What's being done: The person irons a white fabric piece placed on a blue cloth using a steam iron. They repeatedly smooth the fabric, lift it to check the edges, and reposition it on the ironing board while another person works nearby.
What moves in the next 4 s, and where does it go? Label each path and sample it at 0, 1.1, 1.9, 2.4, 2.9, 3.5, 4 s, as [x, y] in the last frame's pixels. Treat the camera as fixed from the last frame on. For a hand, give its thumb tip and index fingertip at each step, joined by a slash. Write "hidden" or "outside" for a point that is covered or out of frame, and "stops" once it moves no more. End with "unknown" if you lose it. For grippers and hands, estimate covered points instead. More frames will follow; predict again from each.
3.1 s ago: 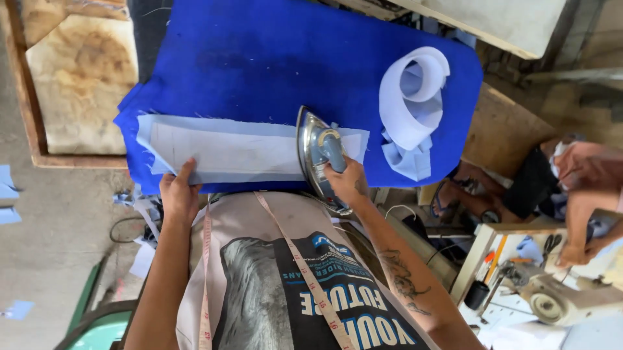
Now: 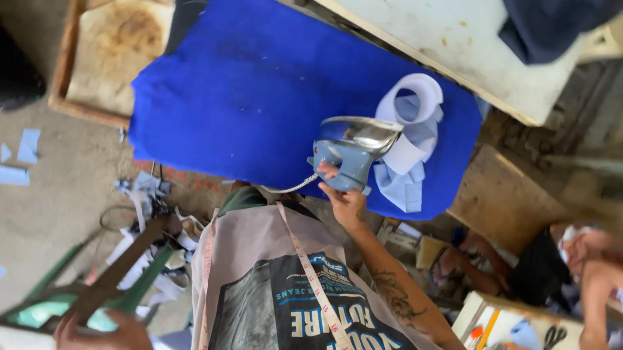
blue and chrome steam iron: [352, 151] [378, 163] stops
light blue fabric strip: [401, 183] [401, 183] [458, 218] [523, 229] [468, 296] [252, 57] [228, 110]
left hand: [104, 313]/[65, 317] [264, 169]/[266, 164] [252, 156]/[254, 159] [252, 155]/[254, 159] [387, 241]/[438, 196] [131, 74]/[141, 57] [100, 113]/[110, 106]
right hand: [307, 177]/[315, 176] [382, 211]/[390, 197] [493, 232]/[497, 228] [610, 308]/[617, 305] outside/[465, 281] [383, 67]/[373, 62] [285, 179]/[281, 170]

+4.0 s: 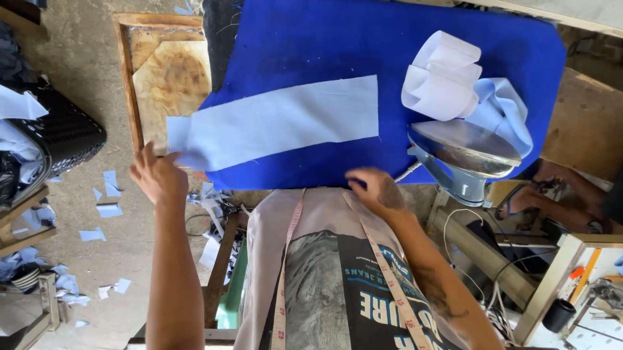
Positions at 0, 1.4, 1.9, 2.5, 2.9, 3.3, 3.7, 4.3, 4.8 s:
light blue fabric strip: [277, 122] [306, 143] stops
white collar interfacing strip: [438, 92] [438, 92] [453, 110] [466, 154] [477, 199] [374, 189] [316, 176] [301, 120] [306, 130]
left hand: [175, 161]/[181, 153] [390, 145]/[386, 140] [433, 129]/[427, 126] [437, 162]/[451, 146] [422, 202]/[449, 190] [350, 183]/[383, 175] [287, 171]/[299, 163] [225, 143]/[220, 149] [223, 151]/[217, 151]
right hand: [353, 179]/[348, 171] [458, 184]/[455, 185] [441, 195]/[442, 193] [422, 217]/[419, 205] [404, 206]/[403, 194] [398, 186]/[379, 167] [344, 153]/[331, 138] [383, 123]/[395, 120] [393, 132]/[400, 130]

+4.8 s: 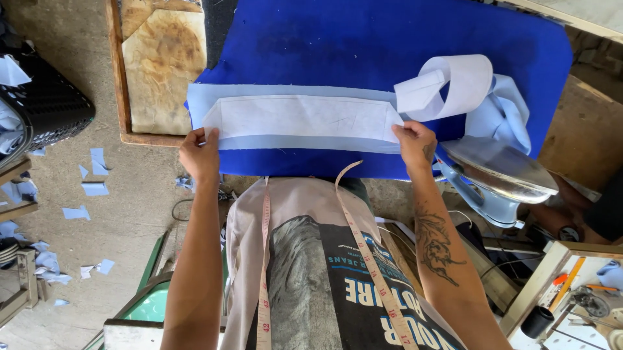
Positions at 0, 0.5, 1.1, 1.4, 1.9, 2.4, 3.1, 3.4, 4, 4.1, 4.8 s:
blue and chrome steam iron: [494, 179] [494, 179] [494, 179] [494, 179] [494, 179] [494, 179] [477, 179] [476, 156] [397, 125] stops
white collar interfacing strip: [448, 87] [448, 87] [448, 87] [448, 87] [448, 87] [448, 87] [448, 87] [448, 87] [448, 87] [448, 87] [447, 3]
left hand: [216, 131]/[209, 131] [220, 131]/[214, 134] [216, 132]/[209, 136] [215, 131]/[209, 135] [218, 131]/[211, 127] [325, 146]/[328, 127] [325, 142]/[321, 129] [323, 144]/[321, 129] [321, 146]/[324, 128] [321, 146]/[324, 128] [430, 33]/[405, 21]
right hand: [392, 125]/[400, 125] [397, 133]/[406, 132] [394, 135]/[402, 138] [396, 131]/[403, 137] [394, 129]/[402, 136] [393, 132]/[403, 142] [442, 185]/[473, 183] [466, 171]/[480, 170] [390, 138]/[411, 147] [387, 131]/[404, 138] [375, 129]/[397, 136]

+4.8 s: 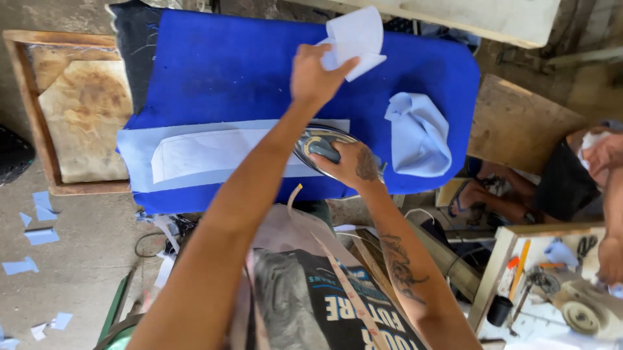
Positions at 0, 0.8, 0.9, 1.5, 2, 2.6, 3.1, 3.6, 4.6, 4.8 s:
blue and chrome steam iron: [326, 153] [313, 159] [317, 163] [323, 164] [325, 158] [311, 176] [311, 173] [301, 163] [243, 160] [230, 161]
white collar interfacing strip: [354, 41] [62, 302] [96, 342] outside outside outside outside hidden hidden hidden
left hand: [354, 62]/[332, 51] [40, 322]/[22, 314] outside outside outside [163, 339]/[166, 340] [187, 168]/[190, 170] [187, 172]/[188, 174] [168, 179]/[168, 181] [166, 180]/[166, 182]
right hand: [314, 156]/[337, 159] [312, 152]/[327, 150] [312, 151]/[339, 160] [315, 142]/[329, 154] [320, 141]/[330, 146] [308, 167]/[329, 171] [314, 168]/[338, 174] [304, 165]/[326, 165] [247, 162]/[270, 157] [236, 163]/[261, 157]

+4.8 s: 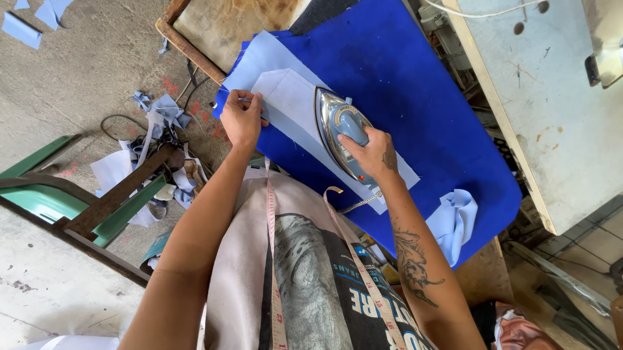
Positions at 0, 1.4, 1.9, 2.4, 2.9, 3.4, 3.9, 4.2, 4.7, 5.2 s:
blue and chrome steam iron: [343, 133] [312, 105] [289, 110] [278, 115] [281, 115] [276, 110] [265, 98] [285, 104] [310, 113] [331, 127]
left hand: [257, 97]/[254, 99] [60, 332]/outside unknown
right hand: [336, 137]/[355, 148] [306, 105]/[317, 111] [283, 109]/[293, 116] [269, 123]/[290, 127] [274, 135]/[300, 143] [272, 128]/[297, 137] [261, 112]/[281, 122] [283, 121]/[299, 131] [311, 123]/[323, 133] [332, 140]/[343, 149]

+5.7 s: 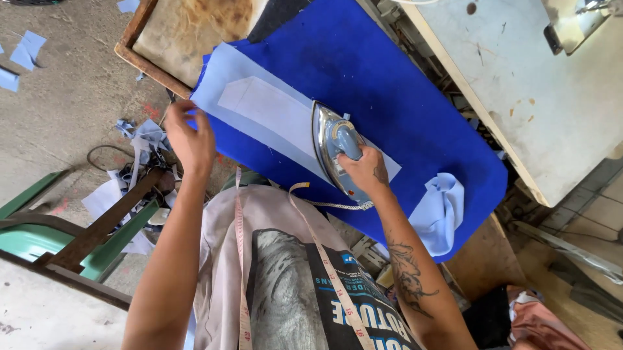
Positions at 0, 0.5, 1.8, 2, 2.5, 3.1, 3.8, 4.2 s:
blue and chrome steam iron: [338, 150] [364, 178] [377, 208] [376, 216] [390, 232] [377, 192] [390, 219] [397, 219]
left hand: [201, 121]/[197, 112] [287, 255]/[298, 247] [306, 179]/[327, 151] [306, 178]/[326, 151] [308, 179]/[325, 153] [312, 175]/[325, 152] stops
right hand: [341, 158]/[349, 166] [366, 179]/[372, 187] [378, 214]/[380, 224] [376, 224]/[377, 234] [393, 235]/[395, 246] [383, 188]/[384, 208] [398, 214]/[396, 234] [407, 214]/[402, 233]

